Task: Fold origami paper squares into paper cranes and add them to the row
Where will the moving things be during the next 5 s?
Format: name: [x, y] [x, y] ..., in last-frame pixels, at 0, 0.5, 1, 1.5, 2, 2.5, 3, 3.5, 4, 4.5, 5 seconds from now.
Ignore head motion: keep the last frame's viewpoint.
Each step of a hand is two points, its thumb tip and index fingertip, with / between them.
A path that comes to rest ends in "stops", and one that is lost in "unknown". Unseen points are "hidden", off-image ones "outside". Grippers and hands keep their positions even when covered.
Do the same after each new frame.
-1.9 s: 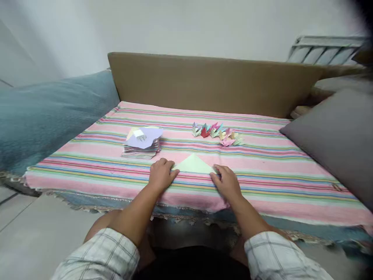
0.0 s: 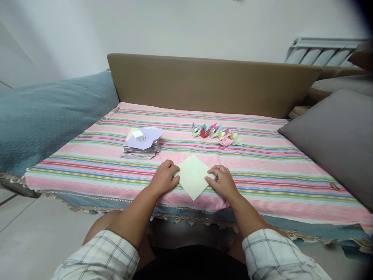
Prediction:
pale green origami paper: [194, 176] [193, 175] [195, 168] [199, 161] [195, 173] [192, 172] [192, 171] [194, 177] [195, 179] [193, 182] [194, 179]
left hand: [177, 176]/[180, 171] [183, 188]/[181, 169] [177, 172]/[178, 171] [179, 165]/[174, 169] [180, 166]/[176, 170] [180, 165]/[177, 170] [186, 178]/[179, 179] [188, 184]/[188, 178] [185, 186]/[191, 178] [182, 184]/[190, 181] [189, 189]/[190, 174]
right hand: [207, 178]/[207, 173] [205, 190]/[203, 172] [209, 178]/[206, 170] [216, 169]/[215, 167] [213, 167]/[214, 160] [195, 180]/[193, 174] [195, 180]/[193, 173] [196, 179]/[194, 173] [199, 178]/[198, 178] [196, 180]/[192, 177] [191, 185]/[194, 180]

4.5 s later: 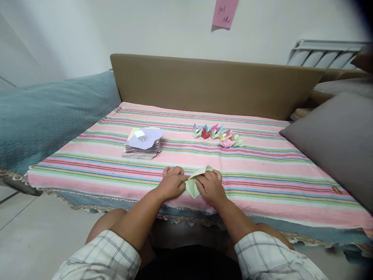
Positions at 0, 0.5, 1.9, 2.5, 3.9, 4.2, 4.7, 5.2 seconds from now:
left hand: [183, 184]/[191, 182] [190, 189]/[191, 174] [190, 183]/[188, 179] [191, 184]/[188, 177] [190, 192]/[195, 178] [191, 198]/[195, 178] [196, 192]/[195, 176] [190, 176]/[194, 171]
right hand: [197, 181]/[194, 177] [192, 185]/[196, 181] [197, 190]/[196, 176] [205, 176]/[198, 171] [208, 176]/[200, 175] [201, 181]/[200, 177] [203, 178]/[199, 174] [203, 172]/[197, 168]

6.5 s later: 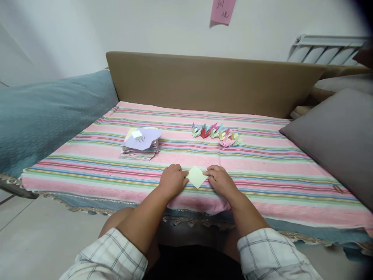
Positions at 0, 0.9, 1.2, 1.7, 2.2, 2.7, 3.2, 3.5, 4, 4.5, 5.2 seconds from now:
left hand: [188, 179]/[187, 177] [187, 182]/[187, 174] [183, 176]/[182, 168] [187, 174]/[183, 170] [190, 174]/[185, 176] [187, 174]/[190, 176] [190, 177]/[191, 176] [194, 176]/[195, 174] [195, 177]/[197, 173] [192, 175]/[192, 175] [198, 176]/[200, 176]
right hand: [211, 177]/[203, 173] [201, 180]/[199, 168] [201, 175]/[197, 172] [200, 177]/[197, 171] [199, 177]/[197, 171] [201, 175]/[197, 171] [199, 177]/[196, 170] [200, 177]/[196, 170] [200, 175]/[197, 170] [199, 179]/[197, 171] [208, 173]/[200, 172]

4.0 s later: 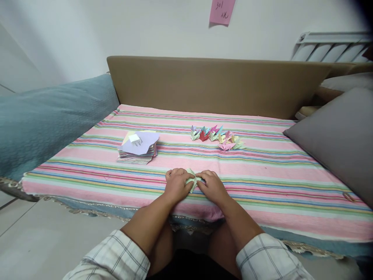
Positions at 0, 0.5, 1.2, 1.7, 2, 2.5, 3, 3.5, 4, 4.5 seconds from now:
left hand: [192, 183]/[194, 178] [189, 181]/[189, 180] [195, 182]/[198, 182] [200, 192]/[197, 184] [197, 188]/[194, 187] [193, 188]/[194, 187] [195, 188]/[193, 186] [194, 187]/[194, 187] [195, 183]/[194, 185] [198, 183]/[199, 176]
right hand: [198, 181]/[194, 176] [196, 185]/[194, 177] [205, 179]/[198, 178] [203, 180]/[198, 181] [198, 182]/[197, 182] [199, 183]/[196, 181] [199, 181]/[196, 181] [198, 182]/[196, 181] [200, 182]/[195, 178] [206, 174]/[200, 173]

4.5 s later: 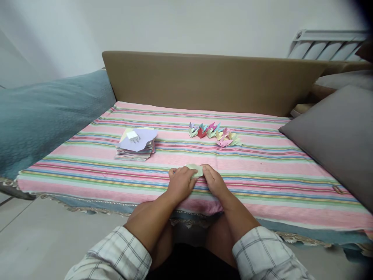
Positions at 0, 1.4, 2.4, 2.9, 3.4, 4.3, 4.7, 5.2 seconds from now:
pale green origami paper: [195, 170] [195, 175] [191, 175] [190, 174] [191, 176] [190, 177] [192, 178] [194, 174]
left hand: [196, 179]/[197, 172] [196, 173]/[194, 168] [188, 178]/[186, 175] [186, 178]/[182, 178] [186, 177]/[189, 167] [183, 173]/[187, 172] [187, 175]/[194, 173] [185, 173]/[192, 167]
right hand: [203, 170]/[198, 169] [203, 170]/[200, 167] [201, 170]/[197, 167] [199, 168]/[196, 167] [200, 170]/[195, 166] [201, 171]/[195, 167] [200, 171]/[195, 168] [209, 162]/[201, 158]

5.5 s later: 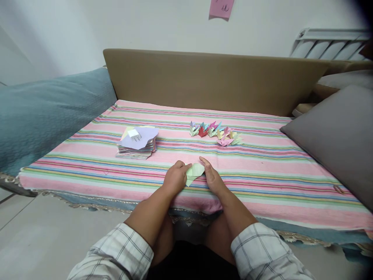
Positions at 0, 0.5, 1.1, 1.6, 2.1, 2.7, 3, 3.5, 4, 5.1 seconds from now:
left hand: [185, 172]/[193, 165] [186, 173]/[194, 168] [196, 176]/[196, 169] [196, 176]/[196, 169] [196, 177]/[196, 170] [195, 178]/[196, 170] [195, 177]/[195, 170] [196, 177]/[193, 170] [194, 176]/[193, 170] [192, 175]/[192, 170]
right hand: [206, 164]/[200, 157] [201, 167]/[200, 165] [209, 172]/[202, 171] [203, 173]/[200, 176] [203, 175]/[204, 177] [205, 175]/[206, 176] [205, 175]/[201, 172] stops

